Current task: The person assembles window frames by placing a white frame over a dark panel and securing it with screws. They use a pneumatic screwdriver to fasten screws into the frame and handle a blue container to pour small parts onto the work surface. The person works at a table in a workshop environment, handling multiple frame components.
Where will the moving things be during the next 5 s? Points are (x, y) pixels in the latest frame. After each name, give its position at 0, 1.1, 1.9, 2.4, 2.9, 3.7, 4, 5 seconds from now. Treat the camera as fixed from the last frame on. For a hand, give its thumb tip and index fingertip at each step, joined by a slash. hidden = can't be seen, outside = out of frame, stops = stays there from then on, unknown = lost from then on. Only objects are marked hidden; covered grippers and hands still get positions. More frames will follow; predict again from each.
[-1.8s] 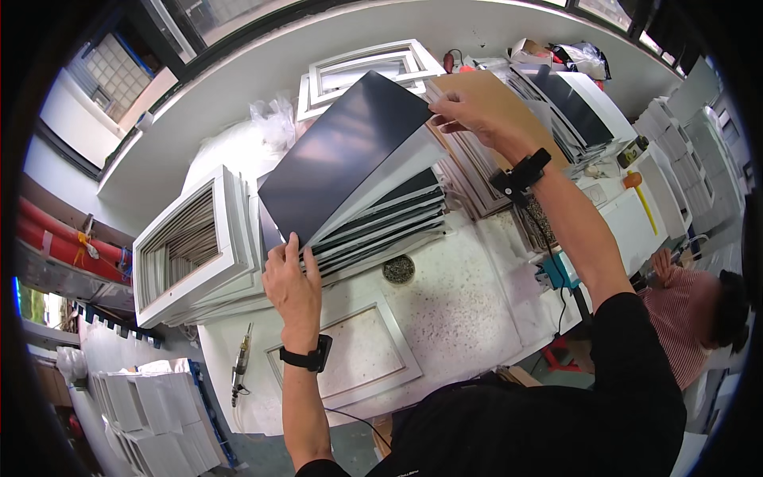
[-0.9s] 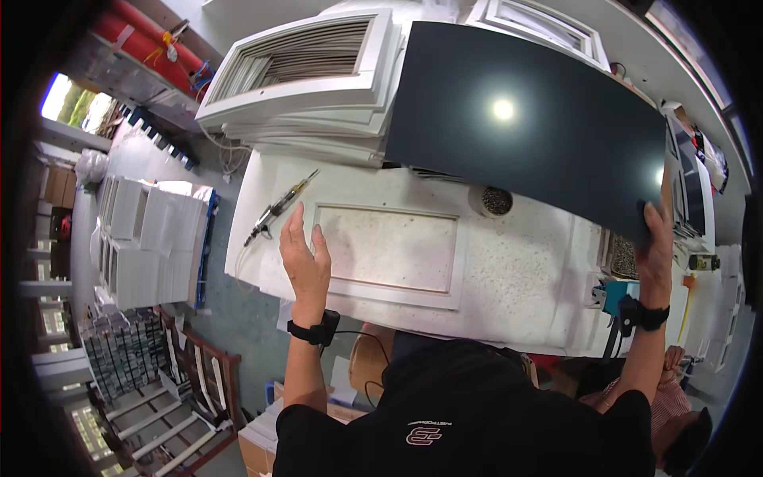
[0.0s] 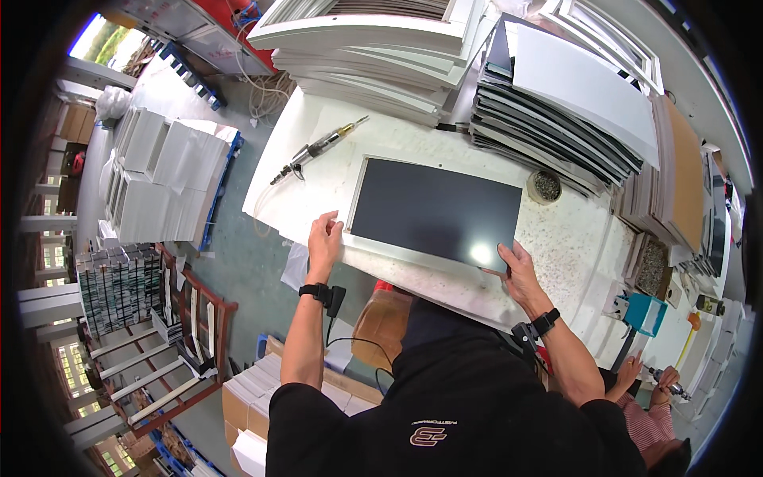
thin white separator sheet: (584, 86) (584, 86) (584, 86) (569, 83) (561, 78) (558, 71) stops
white and brown backing board: (684, 173) (684, 173) (684, 173) (684, 173) (684, 173) (682, 174) (685, 177) (707, 156)
left hand: (339, 225)/(334, 213) (334, 227)/(330, 215) (475, 234)/(474, 188) (467, 257)/(466, 211) (467, 256)/(469, 210) (665, 243)/(674, 210) (669, 250)/(678, 217) (649, 289)/(671, 263)
right hand: (501, 245)/(492, 236) (485, 239)/(502, 258) (591, 202)/(594, 182) (612, 118)/(613, 111) (641, 97)/(648, 109) (694, 240)/(690, 240) (704, 239)/(697, 241) (734, 209)/(731, 206)

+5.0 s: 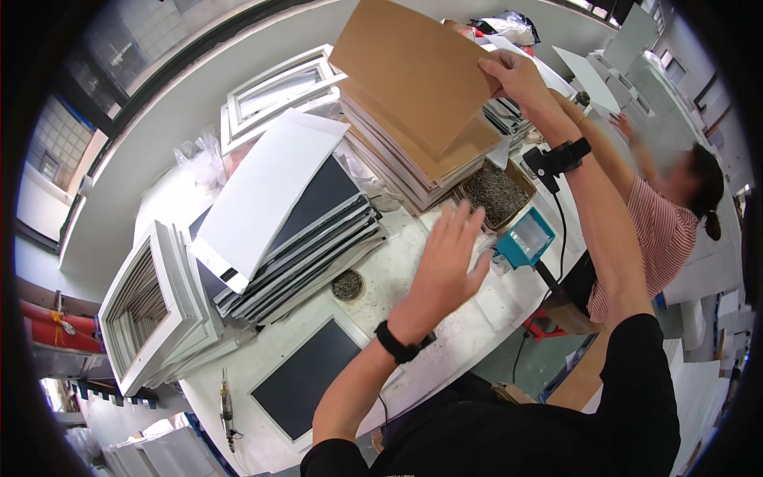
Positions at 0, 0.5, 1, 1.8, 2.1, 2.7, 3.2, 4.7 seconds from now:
white and brown backing board: (411, 72) (394, 62) (376, 182) (355, 385) (367, 419) (354, 422) (369, 408) (322, 377)
left hand: (487, 257)/(478, 213) (407, 420)/(404, 406) (319, 438)/(304, 430) (282, 403)/(261, 388) (250, 440)/(255, 412) (299, 455)/(289, 439) (301, 437)/(308, 422) (282, 438)/(276, 433)
right hand: (481, 61)/(480, 61) (464, 44)/(466, 34) unknown

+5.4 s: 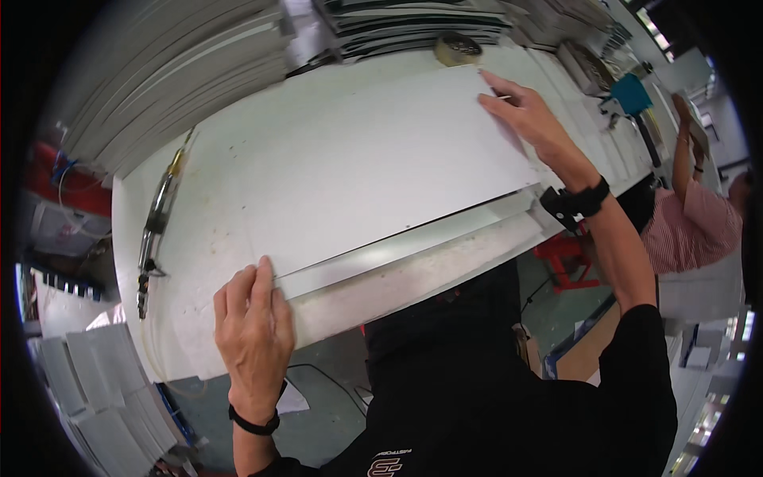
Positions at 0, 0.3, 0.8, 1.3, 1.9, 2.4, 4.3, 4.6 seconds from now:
white and brown backing board: (387, 167) (384, 174) (401, 159) (406, 174) (377, 168) (373, 169) (382, 173) (382, 173)
blue hopper glue roller: (628, 97) (628, 97) (628, 97) (628, 97) (628, 97) (628, 97) (652, 87) (605, 69)
left hand: (269, 295)/(264, 259) (266, 297)/(265, 262) (406, 212)/(410, 144) unknown
right hand: (483, 100)/(482, 80) (465, 123)/(471, 96) (462, 135)/(468, 103) (497, 201)/(485, 133) (509, 210)/(481, 128) (505, 208)/(479, 126) (653, 119)/(652, 117) (618, 113)/(617, 87)

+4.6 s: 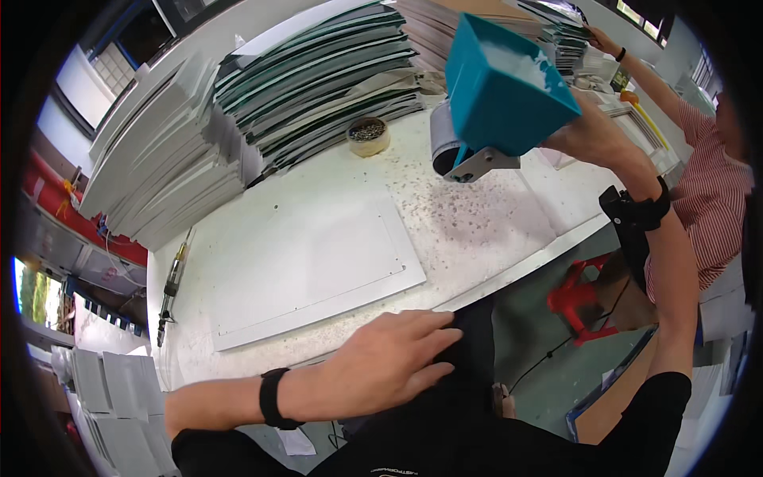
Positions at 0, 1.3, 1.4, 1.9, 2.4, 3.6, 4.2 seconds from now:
blue hopper glue roller: (501, 95) (364, 164) (336, 172) (211, 220) (314, 105) (552, 226) (644, 129)
left hand: (442, 368)/(454, 326) (235, 328)/(230, 306) (237, 328)/(230, 305) (239, 326)/(230, 304) (233, 327)/(224, 304) (396, 360)/(381, 366) (397, 356)/(380, 364)
right hand: (524, 143)/(521, 110) (390, 176)/(391, 160) (361, 185)/(362, 170) (245, 230)/(250, 210) (321, 148)/(325, 114) (553, 261)/(556, 243) (620, 155)/(624, 166)

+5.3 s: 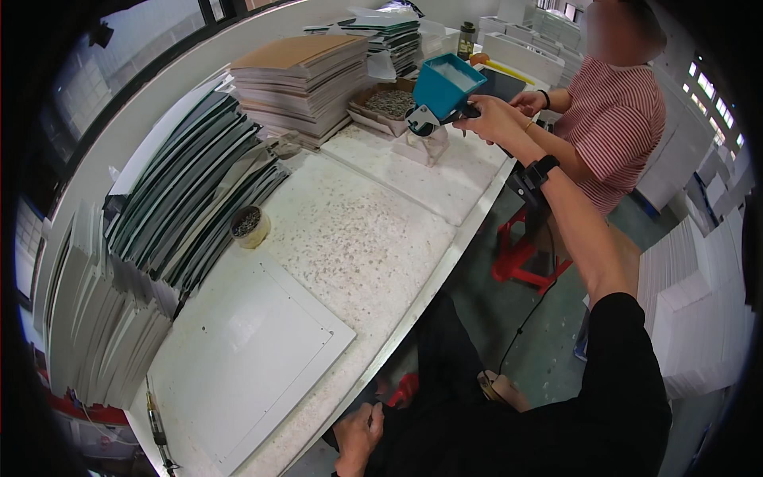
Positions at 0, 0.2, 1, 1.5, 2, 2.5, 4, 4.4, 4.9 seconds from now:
white window frame: (261, 366) (261, 366) (261, 366) (261, 366) (286, 400) (287, 399) (334, 404) (336, 428) (336, 426)
white and brown backing board: (248, 358) (248, 358) (248, 358) (248, 358) (244, 363) (247, 359) (285, 371) stops
blue hopper glue roller: (445, 91) (439, 87) (421, 113) stops
left hand: (380, 406)/(370, 420) (380, 405)/(370, 420) (381, 406)/(373, 419) (232, 462)/(209, 459) (234, 454)/(215, 447) (242, 452)/(218, 443) (267, 471)/(249, 459) outside/(246, 467) (271, 469)/(261, 459)
right hand: (455, 124)/(467, 104) (453, 122)/(463, 102) (447, 130)/(456, 109) (336, 320)/(324, 300) (314, 313)/(321, 301) (315, 308)/(327, 306) (413, 319)/(407, 311) (407, 345)/(400, 355) (407, 341)/(392, 353)

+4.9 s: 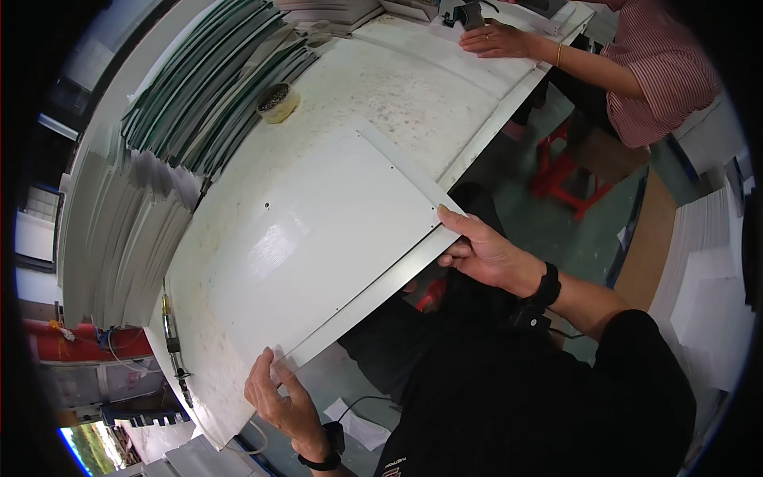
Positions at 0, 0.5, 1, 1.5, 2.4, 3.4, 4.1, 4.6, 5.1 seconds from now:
dark glossy panel: hidden hidden (391, 230) (288, 350) (288, 350) (320, 244) (309, 255) (288, 236) (269, 247)
white window frame: (358, 310) (417, 247) (398, 258) (401, 267) (324, 257) (327, 250) (317, 258) (300, 247) (280, 263)
white and brown backing board: (312, 244) (316, 235) (303, 223) (302, 241) (385, 45) (408, 31) (428, 15) (420, 89) (431, 135)
left hand: (282, 364)/(271, 351) (405, 258)/(388, 227) (369, 243)/(367, 225) (380, 249)/(376, 233) (460, 311)/(472, 295) (427, 272)/(423, 258) (403, 278)/(426, 267) (372, 270)/(359, 244) (325, 278)/(306, 258)
right hand: (442, 206)/(425, 223) (456, 190)/(419, 214) (447, 191)/(420, 227) (437, 180)/(417, 211) (527, 124)/(503, 121) (525, 89)/(503, 89) (548, 94)/(536, 86) (564, 135)/(545, 137) (582, 174)/(555, 171)

